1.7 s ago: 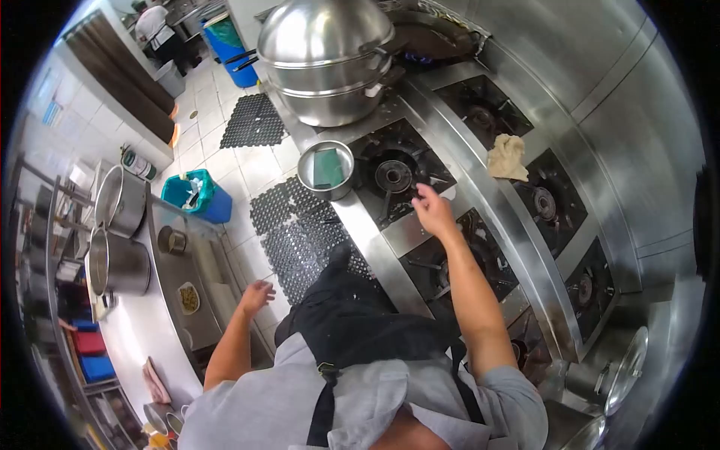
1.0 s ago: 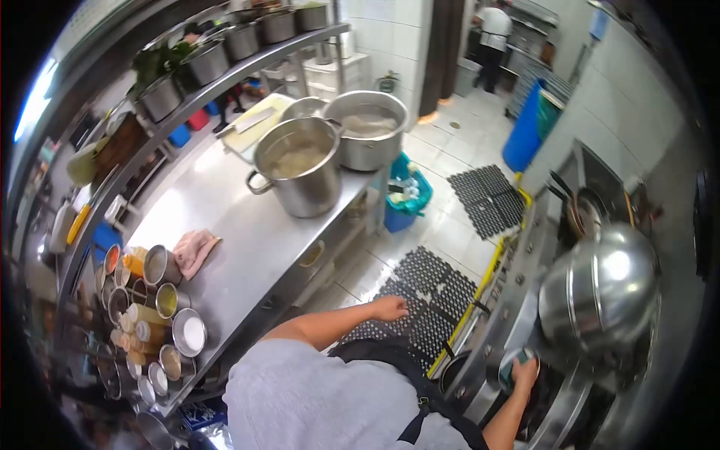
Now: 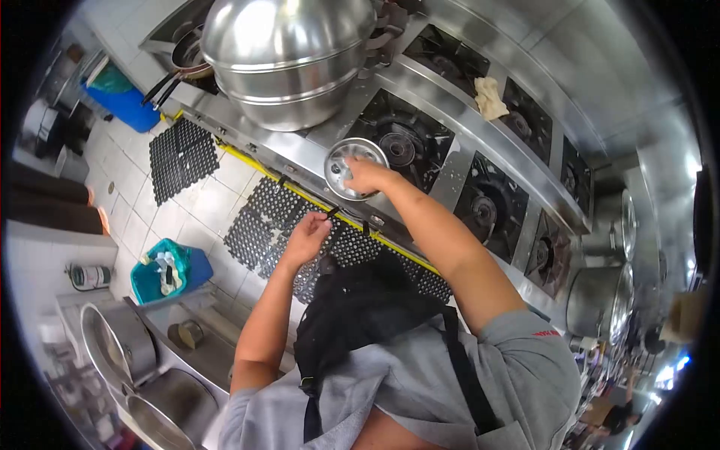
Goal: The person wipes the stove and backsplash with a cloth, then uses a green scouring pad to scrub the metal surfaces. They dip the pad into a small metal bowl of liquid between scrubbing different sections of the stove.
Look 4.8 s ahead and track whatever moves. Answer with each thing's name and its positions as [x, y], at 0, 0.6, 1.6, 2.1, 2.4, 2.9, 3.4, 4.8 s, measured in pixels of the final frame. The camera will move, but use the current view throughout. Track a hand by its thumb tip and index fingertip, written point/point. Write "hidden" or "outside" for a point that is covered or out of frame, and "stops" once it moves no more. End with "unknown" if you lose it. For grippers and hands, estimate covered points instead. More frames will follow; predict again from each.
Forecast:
green and yellow scouring sponge: [348, 172] [351, 165] [348, 159] [493, 180] [557, 276] [566, 293] [566, 300] [568, 278]
left hand: [327, 223]/[326, 219] [338, 173]/[322, 164] [342, 164]/[343, 166] [479, 195]/[474, 190] [540, 275]/[546, 263] [506, 288]/[507, 281] [499, 291]/[496, 285] [516, 256]/[517, 247]
right hand: [348, 182]/[350, 160] [346, 184]/[359, 157] [348, 151]/[357, 149] [485, 185]/[490, 174] [564, 275]/[559, 270] [564, 294]/[568, 292] [567, 300]/[570, 301] [566, 277]/[569, 267]

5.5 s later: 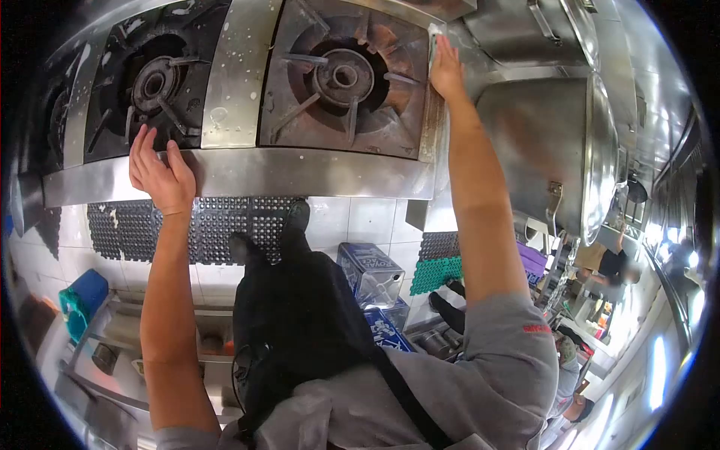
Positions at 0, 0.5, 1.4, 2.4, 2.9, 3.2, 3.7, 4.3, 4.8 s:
green and yellow scouring sponge: [436, 52] [436, 53] hidden [438, 123] [437, 133] [443, 42] [448, 45] [447, 40] [439, 40]
right hand: [436, 61]/[436, 43] [436, 63]/[437, 45] [434, 107]/[439, 86] [436, 119]/[445, 97] [437, 126]/[446, 104] [441, 49]/[450, 35] [445, 54]/[454, 41] [443, 40]/[452, 27] [436, 47]/[444, 31]

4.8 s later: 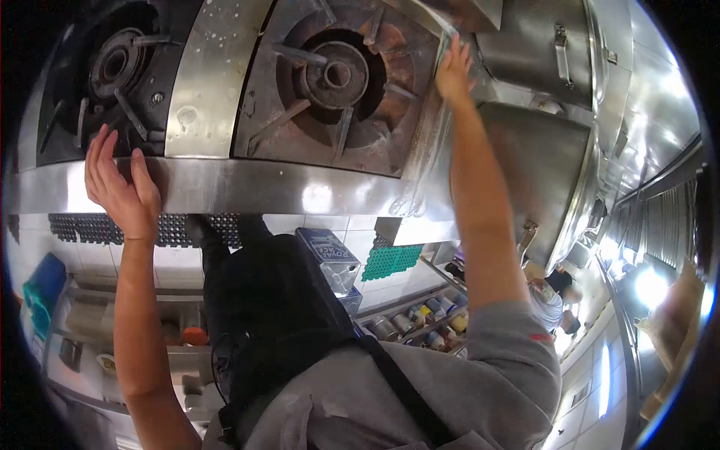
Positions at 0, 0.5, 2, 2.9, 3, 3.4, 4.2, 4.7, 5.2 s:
green and yellow scouring sponge: [448, 52] [443, 64] [445, 66] [431, 150] [432, 144] [433, 138] [434, 127] [432, 131] [432, 122]
right hand: [443, 59]/[455, 43] [436, 76]/[442, 58] [439, 74]/[447, 58] [428, 135]/[453, 139] [429, 125]/[454, 128] [433, 117]/[451, 117] [434, 104]/[449, 97] [429, 103]/[445, 95] [430, 100]/[445, 92]

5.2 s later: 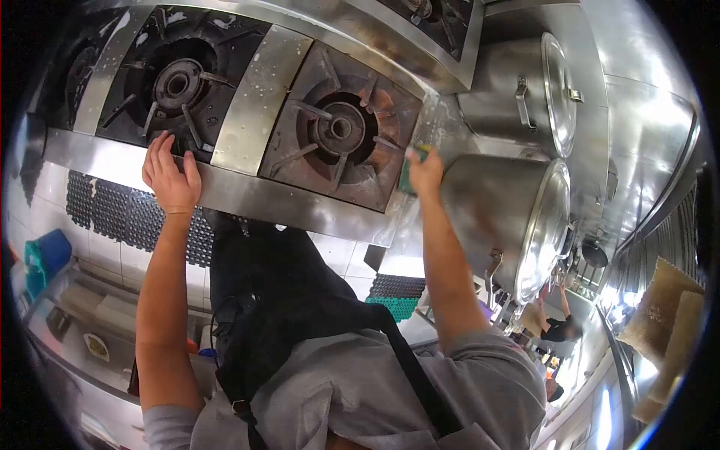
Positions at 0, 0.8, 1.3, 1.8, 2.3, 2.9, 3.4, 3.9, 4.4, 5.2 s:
green and yellow scouring sponge: [413, 169] [411, 169] [417, 156] [421, 146] [416, 184] [436, 134] [425, 152] [416, 182] [415, 202] [429, 114]
left hand: [186, 152]/[172, 134] [189, 151]/[173, 133] [189, 150]/[173, 131] [192, 150]/[178, 131] [193, 149]/[179, 130] [194, 148]/[182, 129] [153, 173]/[147, 173] [102, 159]/[99, 174] [96, 148]/[103, 183] [97, 146]/[104, 180]
right hand: [411, 150]/[424, 145] [413, 149]/[425, 145] [417, 139]/[428, 135] [424, 133]/[433, 131] [411, 178]/[437, 169] [427, 133]/[448, 129] [418, 145]/[437, 143] [412, 175]/[427, 171] [416, 187]/[429, 187] [432, 112]/[436, 111]

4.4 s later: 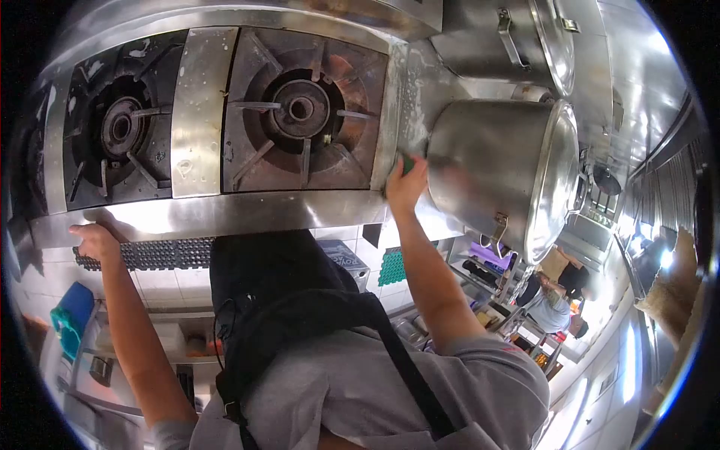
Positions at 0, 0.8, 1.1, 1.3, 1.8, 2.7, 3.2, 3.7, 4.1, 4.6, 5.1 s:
green and yellow scouring sponge: [402, 170] [399, 67] [386, 170] [403, 87] [395, 121] [380, 187] [377, 186] [377, 179] [372, 181] [378, 147] [378, 167]
left hand: [72, 224]/[92, 246] [72, 221]/[92, 242] [73, 222]/[89, 248] [71, 221]/[78, 251] [83, 202]/[64, 209] [82, 199]/[66, 209] [82, 199]/[67, 208] stops
right hand: [400, 154]/[414, 150] [401, 65]/[406, 63] [389, 155]/[397, 149] [401, 84]/[408, 83] [400, 112]/[409, 111] [387, 165]/[392, 161] [384, 166]/[389, 163] [379, 164]/[382, 160] [378, 165]/[382, 161] [379, 145]/[384, 142] [380, 154]/[384, 150]

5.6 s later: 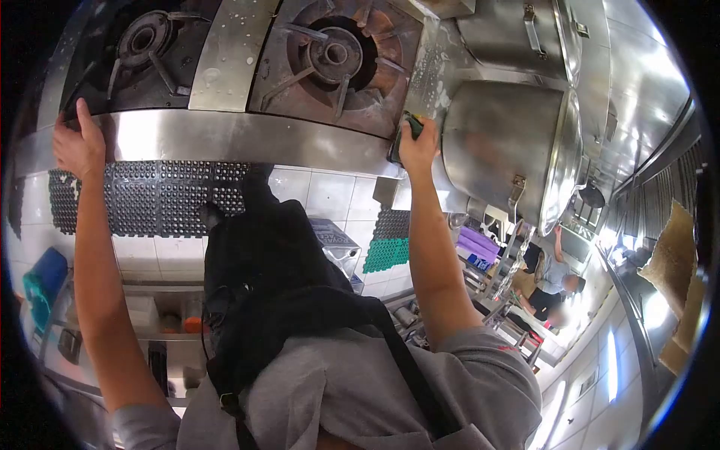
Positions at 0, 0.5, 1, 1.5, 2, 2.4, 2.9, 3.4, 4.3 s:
green and yellow scouring sponge: [406, 135] [406, 133] [410, 126] [407, 141] [404, 160] [400, 140] [427, 65] [429, 42] [411, 119]
right hand: [406, 124]/[419, 120] [407, 116]/[418, 112] [407, 106]/[418, 101] [406, 119]/[417, 113] [402, 141]/[413, 134] [408, 128]/[423, 130] [431, 59]/[443, 66] [432, 37]/[442, 41] [420, 90]/[425, 93]

